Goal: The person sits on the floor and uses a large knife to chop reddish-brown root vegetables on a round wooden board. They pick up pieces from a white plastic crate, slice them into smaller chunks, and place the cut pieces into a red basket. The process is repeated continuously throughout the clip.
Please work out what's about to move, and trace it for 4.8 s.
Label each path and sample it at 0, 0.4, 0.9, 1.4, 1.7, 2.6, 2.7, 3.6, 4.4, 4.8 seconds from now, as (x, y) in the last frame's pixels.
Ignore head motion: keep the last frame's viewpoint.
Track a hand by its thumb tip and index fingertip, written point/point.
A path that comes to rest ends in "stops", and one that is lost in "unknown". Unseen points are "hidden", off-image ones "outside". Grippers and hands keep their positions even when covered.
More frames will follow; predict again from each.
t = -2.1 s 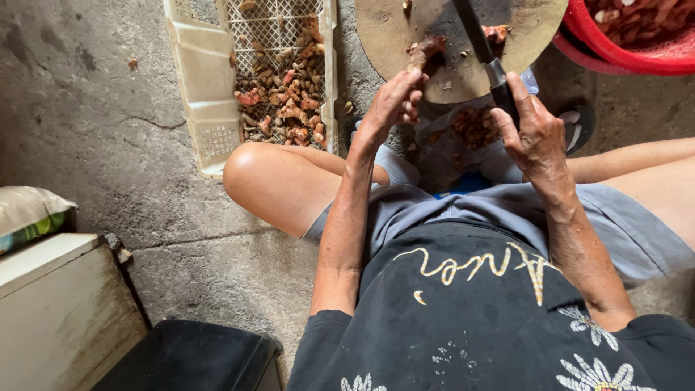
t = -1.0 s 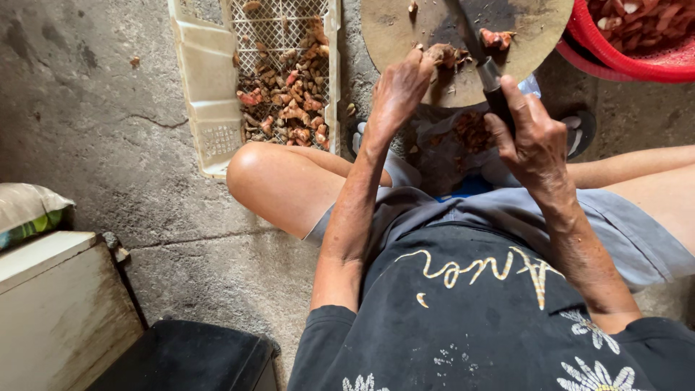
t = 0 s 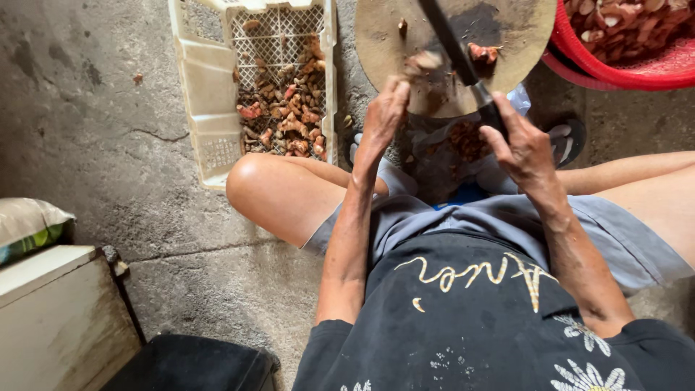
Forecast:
large black-handled knife: (465, 67) (615, 55) (541, 66) (481, 57) (486, 52) (483, 49) (491, 47) (479, 52) (583, 26) (518, 14)
knobby brown root: (422, 62) (478, 1) (497, 103) (453, 62) (452, 63) (447, 65) (449, 64) (447, 71) hidden hidden
left hand: (402, 83)/(407, 85) (461, 21)/(462, 14) (473, 117)/(474, 112) (437, 80)/(439, 78) (435, 78)/(429, 80) (437, 74)/(429, 83) (438, 74)/(428, 83) (439, 80)/(430, 87) (453, 156)/(444, 157) (267, 125)/(275, 117)
right hand: (486, 128)/(502, 91) (598, 129)/(639, 96) (546, 139)/(578, 103) (494, 120)/(508, 81) (498, 124)/(517, 86) (494, 122)/(514, 83) (494, 122)/(514, 83) (492, 128)/(508, 90) (575, 108)/(610, 72) (538, 109)/(558, 75)

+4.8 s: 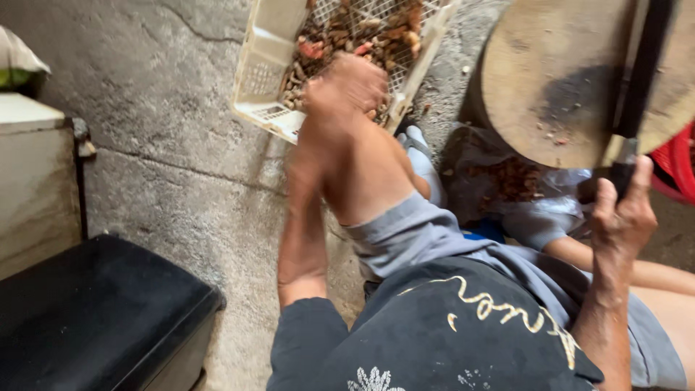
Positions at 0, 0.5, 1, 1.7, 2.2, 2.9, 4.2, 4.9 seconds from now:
large black-handled knife: (637, 92) (650, 149) (649, 174) (647, 91) (626, 128) (606, 101) (564, 104) (585, 106)
thick orange-tan root: hidden hidden hidden hidden (324, 49) (532, 94) (542, 100) (557, 101)
left hand: (365, 83)/(375, 78) (368, 94)/(349, 98) (363, 89)/(346, 91) (351, 97)/(341, 95) (307, 67)/(325, 74) (513, 113)/(513, 102) (528, 114)/(518, 108) (557, 107)/(563, 92)
right hand: (606, 185)/(643, 164) (620, 199)/(658, 180) (631, 190)/(646, 186) (611, 187)/(652, 165) (602, 181)/(638, 161) (571, 168)/(618, 141) (540, 175)/(579, 146) (566, 176)/(600, 146)

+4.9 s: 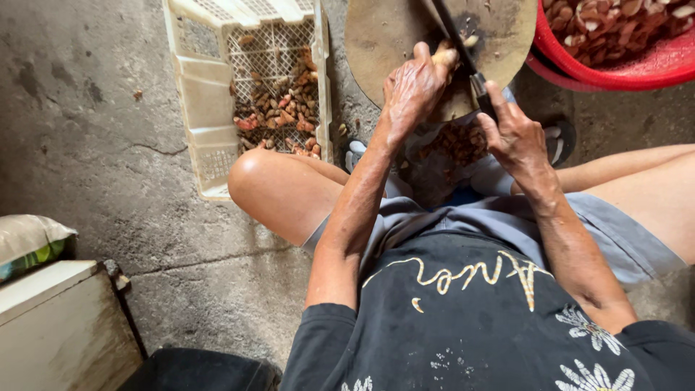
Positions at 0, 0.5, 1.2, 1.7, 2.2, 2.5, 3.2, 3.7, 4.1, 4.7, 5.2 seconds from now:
large black-handled knife: (463, 52) (456, 54) (459, 53) (454, 50) (456, 50) (473, 46) (448, 55) (440, 57) (439, 57) (447, 54) (440, 53)
thick orange-tan root: (444, 59) (442, 69) (437, 68) (437, 66) (435, 68) (435, 69) (433, 68) (432, 73) (430, 75) (431, 71) (435, 76)
left hand: (445, 64)/(446, 50) (444, 69)/(453, 62) (432, 73)/(432, 68) (431, 73)/(435, 71) (427, 71)/(424, 72) (428, 74)/(417, 74) (426, 76)/(421, 76) (426, 80)/(421, 79) (426, 85)/(409, 82) (434, 88)/(418, 84) (432, 85)/(418, 82)
right hand: (485, 115)/(495, 77) (483, 119)/(495, 83) (483, 120)/(494, 87) (475, 116)/(485, 78) (482, 116)/(490, 82) (483, 118)/(499, 79) (478, 123)/(486, 87) (475, 126)/(482, 92) (477, 121)/(482, 81) (485, 121)/(492, 86) (478, 125)/(486, 89)

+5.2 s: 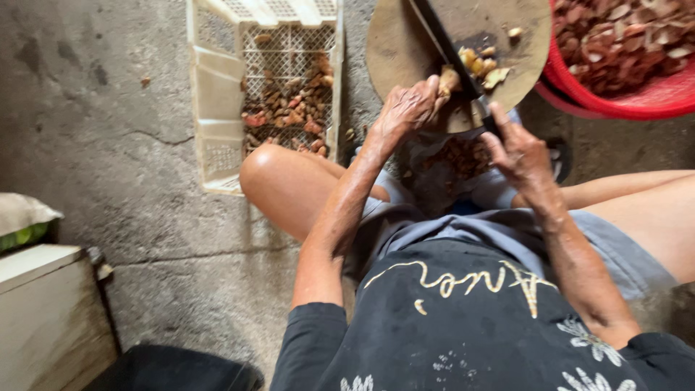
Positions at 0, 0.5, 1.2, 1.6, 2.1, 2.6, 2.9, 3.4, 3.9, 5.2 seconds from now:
large black-handled knife: (454, 60) (502, 52) (490, 64) (456, 69) (484, 66) (462, 73) (464, 72) (466, 68) (462, 68) (452, 65)
left hand: (442, 91)/(429, 86) (435, 92)/(426, 88) (426, 94)/(425, 89) (446, 96)/(432, 89) (435, 74)/(435, 95) (424, 88)/(426, 79) (432, 100)/(417, 88) (434, 93)/(425, 86) (436, 95)/(429, 87) (443, 93)/(433, 83)
right hand: (485, 133)/(496, 98) (507, 124)/(534, 89) (496, 135)/(511, 102) (482, 138)/(491, 107) (496, 132)/(515, 96) (488, 142)/(499, 108) (485, 138)/(497, 104) (482, 135)/(494, 101) stops

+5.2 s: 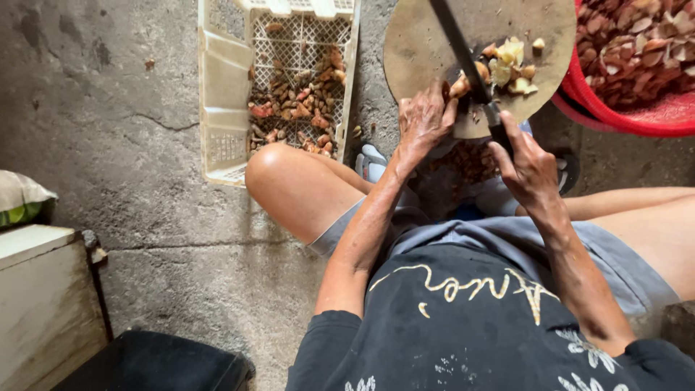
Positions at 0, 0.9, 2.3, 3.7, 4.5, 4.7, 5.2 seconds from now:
large black-handled knife: (468, 67) (491, 64) (480, 67) (447, 74) (590, 72) (518, 62) (519, 34)
pile of pale root slices: (509, 65) (509, 65) (509, 65) (506, 63) (643, 25) stops
left hand: (456, 96)/(446, 84) (455, 96)/(446, 75) (453, 98)/(445, 83) (456, 102)/(446, 86) (476, 125)/(465, 120) (469, 135)/(463, 122) (238, 97)/(243, 95)
right hand: (492, 143)/(506, 108) (506, 131)/(519, 96) (491, 142)/(506, 108) (476, 150)/(485, 118) (571, 132)/(607, 104) (526, 136)/(549, 103) (540, 134)/(559, 108)

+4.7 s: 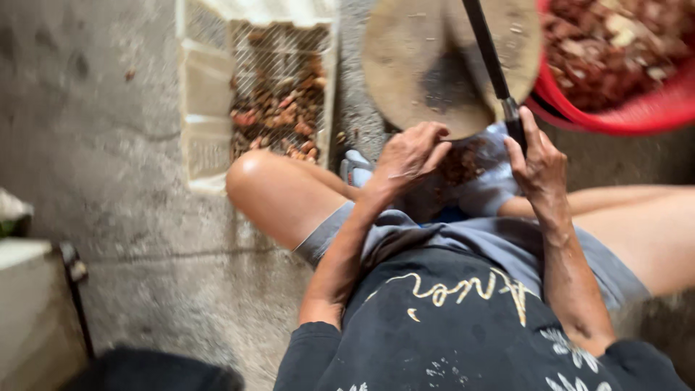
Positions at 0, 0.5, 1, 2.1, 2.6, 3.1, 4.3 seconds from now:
large black-handled knife: (494, 71) (494, 44) (524, 59) (463, 64) (434, 69) (638, 89) (455, 63)
long branched tan root: hidden (301, 68) hidden (414, 94) (399, 99) (474, 54) (434, 89)
left hand: (451, 141)/(445, 129) (226, 113)/(231, 111) (323, 64)/(327, 48) (396, 100)/(385, 96) (383, 101)/(376, 102) (455, 58)/(450, 56) (419, 98)/(410, 92)
right hand: (506, 140)/(526, 108) (520, 138)/(536, 112) (526, 149)/(550, 124) (474, 133)/(495, 99) (461, 142)/(472, 110) (601, 165)/(641, 137) (474, 140)/(487, 103)

